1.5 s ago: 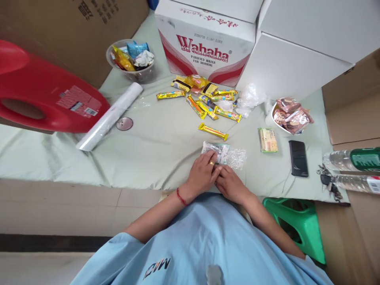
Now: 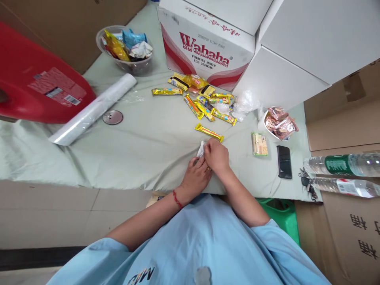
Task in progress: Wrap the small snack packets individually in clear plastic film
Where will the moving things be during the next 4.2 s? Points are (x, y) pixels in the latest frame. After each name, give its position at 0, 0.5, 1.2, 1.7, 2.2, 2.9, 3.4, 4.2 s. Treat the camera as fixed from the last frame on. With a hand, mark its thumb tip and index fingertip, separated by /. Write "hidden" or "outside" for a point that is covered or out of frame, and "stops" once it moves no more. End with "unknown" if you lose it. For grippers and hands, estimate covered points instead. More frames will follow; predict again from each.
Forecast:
mint green snack packet in film: (204, 149) (208, 151) (215, 173) (243, 151) (245, 142) stops
clear plastic film sheet: (222, 108) (222, 108) (222, 108) (222, 108) (222, 108) (219, 119) (214, 164) (207, 166)
left hand: (209, 170)/(214, 164) (180, 172)/(186, 170) (216, 169)/(215, 166) (205, 166)/(204, 164) (155, 169)/(154, 156) (157, 170)/(160, 164) (210, 161)/(208, 167) (206, 164)/(203, 170)
right hand: (207, 144)/(208, 148) (191, 159)/(200, 147) (223, 163)/(218, 161) (247, 148)/(244, 142) (250, 132)/(246, 129) (225, 116)/(222, 118) (220, 156)/(218, 159) (214, 159)/(213, 159)

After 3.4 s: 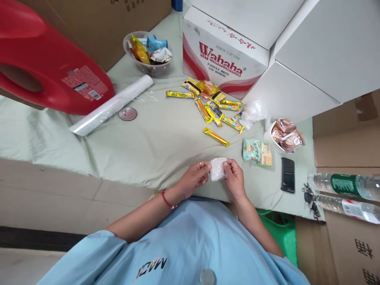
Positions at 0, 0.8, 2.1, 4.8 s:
clear plastic film sheet: (218, 169) (211, 171) (222, 172) (208, 154)
clear round plastic tub: (148, 55) (148, 55) (160, 63) hidden
white bowl of brown snack packets: (287, 135) (287, 135) (287, 135) (303, 148)
wide golden yellow snack packet: (140, 50) (140, 50) (149, 54) (219, 110)
left hand: (215, 166)/(211, 171) (211, 168)/(207, 173) (170, 77)/(168, 77) unknown
right hand: (225, 162)/(222, 164) (219, 164)/(217, 163) (227, 170)/(225, 172) (295, 157)/(297, 160)

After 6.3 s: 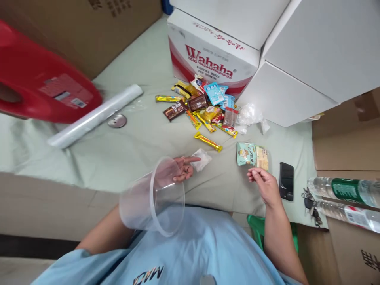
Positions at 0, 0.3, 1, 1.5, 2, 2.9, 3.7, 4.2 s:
mint green snack packet in film: (246, 154) (246, 154) (246, 154) (246, 154) (246, 154) (257, 153) (227, 172) (236, 175)
clear round plastic tub: hidden (167, 201) (230, 191) (228, 184) (228, 185) (230, 182) stops
green and yellow cracker packet: (262, 158) (262, 158) (265, 162) (228, 178) (220, 177) (222, 181) (222, 181) (219, 179)
right hand: (254, 170)/(250, 170) (267, 164)/(268, 162) (262, 159)/(268, 159) (230, 182)/(232, 176) (226, 175)/(225, 171) (261, 154)/(262, 153) (234, 171)/(230, 162) (228, 207)/(222, 200)

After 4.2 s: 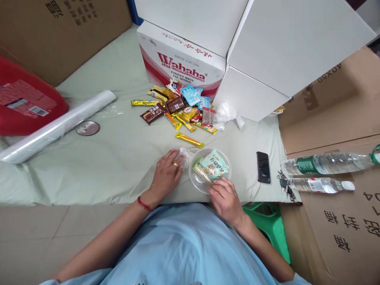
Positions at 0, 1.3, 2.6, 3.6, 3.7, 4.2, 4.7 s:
mint green snack packet in film: (216, 165) (250, 126) stops
clear plastic film sheet: (185, 156) (180, 164) (188, 159) (180, 167) (180, 168) (172, 175) (175, 177)
clear round plastic tub: (210, 170) (247, 128) stops
left hand: (181, 166)/(184, 157) (174, 168)/(174, 159) (168, 170)/(166, 170) (173, 171)/(167, 163) (177, 170)/(169, 161) (160, 162)/(163, 170) (152, 164)/(160, 172)
right hand: (213, 196)/(207, 191) (197, 165)/(194, 161) (195, 167)/(201, 168) (193, 179)/(194, 178) (191, 182)/(190, 182) (196, 179)/(196, 175) (200, 170)/(202, 171)

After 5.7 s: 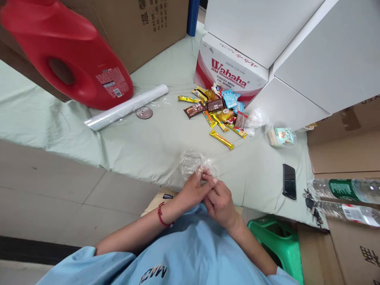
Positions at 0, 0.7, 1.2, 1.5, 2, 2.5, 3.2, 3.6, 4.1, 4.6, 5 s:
clear plastic film sheet: (195, 164) (211, 159) (211, 169) (214, 168) (204, 168) (211, 168) stops
wide golden yellow snack packet: (225, 115) (225, 115) (225, 115) (225, 115) (225, 115) (225, 115) (232, 121) (216, 163) (221, 159) (213, 166) (213, 166)
left hand: (217, 178)/(210, 177) (182, 160)/(184, 163) (199, 170)/(190, 151) (199, 151)/(195, 161) (172, 143)/(169, 140) (190, 157)/(193, 145) (195, 164)/(193, 145) (195, 164)/(194, 145) (195, 164)/(195, 145) (189, 160)/(191, 144) (176, 171)/(188, 173)
right hand: (206, 194)/(198, 192) (244, 164)/(243, 166) (229, 177)/(235, 158) (233, 159)/(232, 162) (236, 163)/(236, 168) (247, 151)/(246, 150) (239, 121)/(240, 119) (226, 159)/(229, 155) (220, 164)/(218, 153) (220, 189)/(222, 170) (228, 199)/(222, 195)

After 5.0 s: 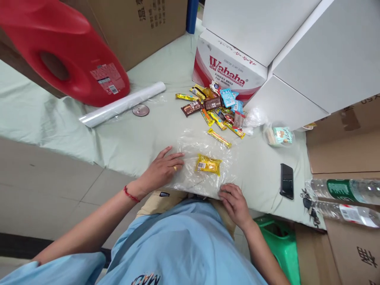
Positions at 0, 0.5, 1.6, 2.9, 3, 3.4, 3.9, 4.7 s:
clear plastic film sheet: (204, 165) (206, 161) (204, 152) (198, 160) (196, 160) (203, 160) (193, 157) (214, 164)
wide golden yellow snack packet: (208, 165) (208, 165) (208, 162) (204, 162) (204, 162) (204, 161) (197, 159) (204, 158)
long yellow snack bar: (219, 139) (219, 139) (215, 132) (214, 143) stops
left hand: (172, 169)/(184, 171) (181, 168)/(184, 165) (203, 166)/(208, 157) (182, 156)/(190, 155) (180, 148)/(186, 143) (187, 153)/(188, 155) (182, 156)/(179, 155) (202, 175)/(211, 161)
right hand: (224, 197)/(217, 194) (231, 159)/(229, 159) (215, 135)/(215, 131) (203, 174)/(199, 179) (203, 174)/(199, 178) (202, 172)/(197, 174) (203, 165)/(197, 158) (222, 166)/(226, 162)

